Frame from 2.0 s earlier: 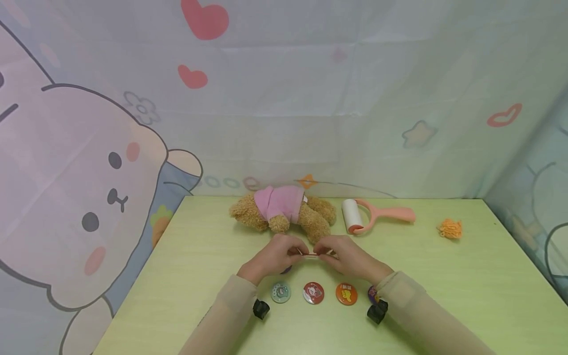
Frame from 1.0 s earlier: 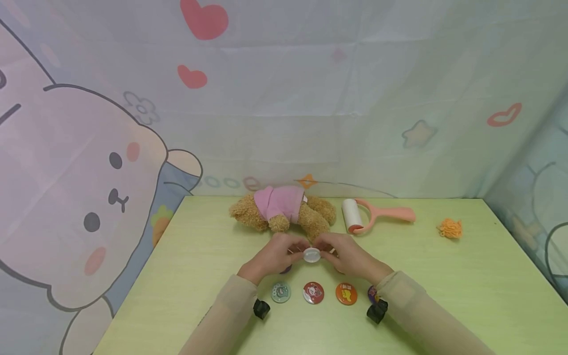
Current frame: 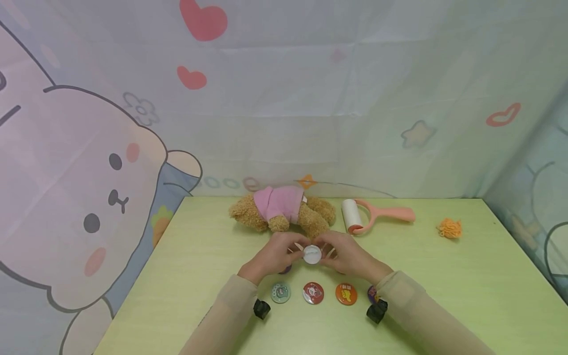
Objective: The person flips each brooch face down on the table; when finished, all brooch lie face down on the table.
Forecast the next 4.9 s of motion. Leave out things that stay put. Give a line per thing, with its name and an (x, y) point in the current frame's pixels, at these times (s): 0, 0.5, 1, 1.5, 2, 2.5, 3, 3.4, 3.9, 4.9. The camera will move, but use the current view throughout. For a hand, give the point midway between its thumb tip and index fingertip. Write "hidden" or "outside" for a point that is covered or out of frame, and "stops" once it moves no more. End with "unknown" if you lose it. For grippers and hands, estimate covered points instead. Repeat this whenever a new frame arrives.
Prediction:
left hand: (305, 245) (305, 250) (305, 251) (306, 252) (307, 253) (307, 256) (308, 258) (308, 258) (308, 258) (299, 245)

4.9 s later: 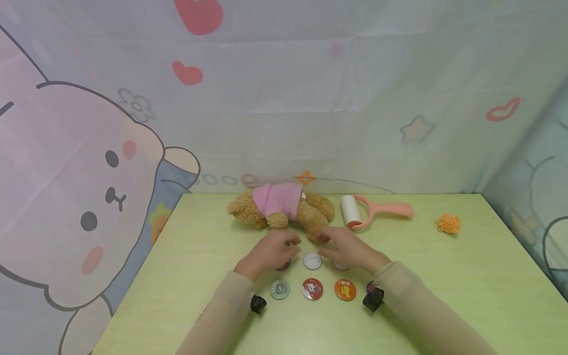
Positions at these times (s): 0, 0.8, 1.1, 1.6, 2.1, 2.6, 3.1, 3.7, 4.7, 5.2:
left hand: (298, 242) (285, 243) (282, 245) (276, 247) (276, 253) stops
right hand: (312, 241) (303, 248) (298, 249) (290, 254) (284, 255) stops

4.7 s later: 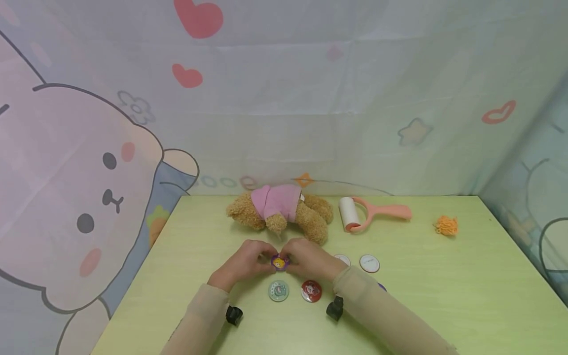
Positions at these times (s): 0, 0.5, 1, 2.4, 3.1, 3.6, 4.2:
left hand: (275, 258) (276, 257) (275, 253) (276, 247) (275, 246) (275, 249) (275, 253)
right hand: (281, 259) (281, 256) (282, 254) (282, 245) (282, 246) (281, 248) (280, 251)

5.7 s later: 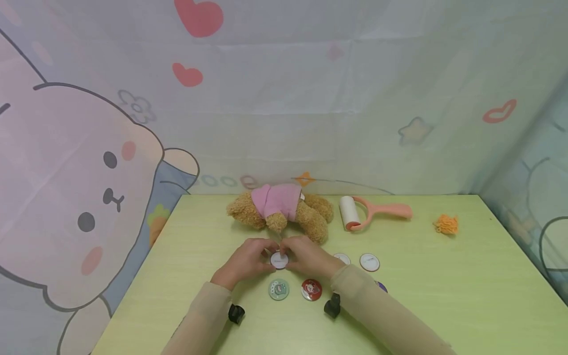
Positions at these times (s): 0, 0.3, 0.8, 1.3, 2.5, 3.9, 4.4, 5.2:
left hand: (275, 255) (275, 255) (276, 255) (287, 252) (353, 279) (359, 286) (364, 288) (368, 291)
right hand: (281, 256) (281, 256) (286, 254) (299, 253) (369, 275) (375, 283) (375, 285) (374, 287)

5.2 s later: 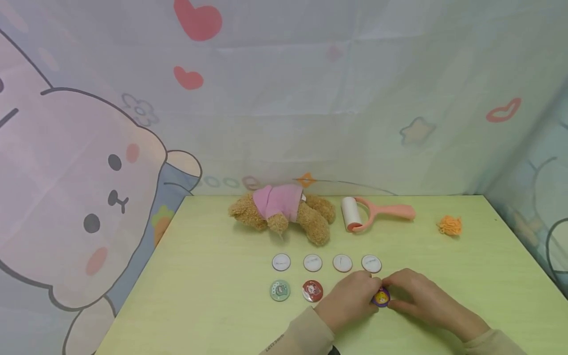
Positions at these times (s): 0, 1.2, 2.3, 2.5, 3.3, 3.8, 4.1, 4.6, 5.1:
left hand: (369, 292) (371, 288) (367, 283) (368, 282) (367, 276) (366, 281) stops

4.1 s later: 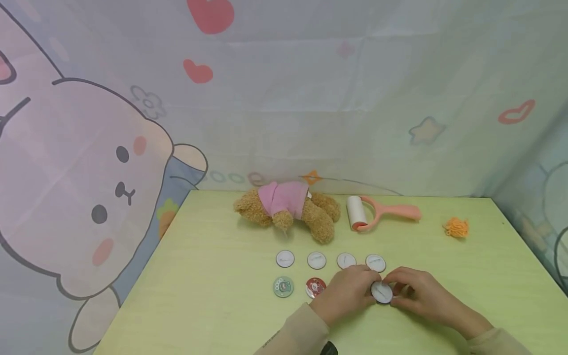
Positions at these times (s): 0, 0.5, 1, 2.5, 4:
left hand: (371, 283) (368, 282) (367, 282) (334, 278) (339, 282)
right hand: (377, 287) (376, 286) (376, 284) (346, 286) (345, 285)

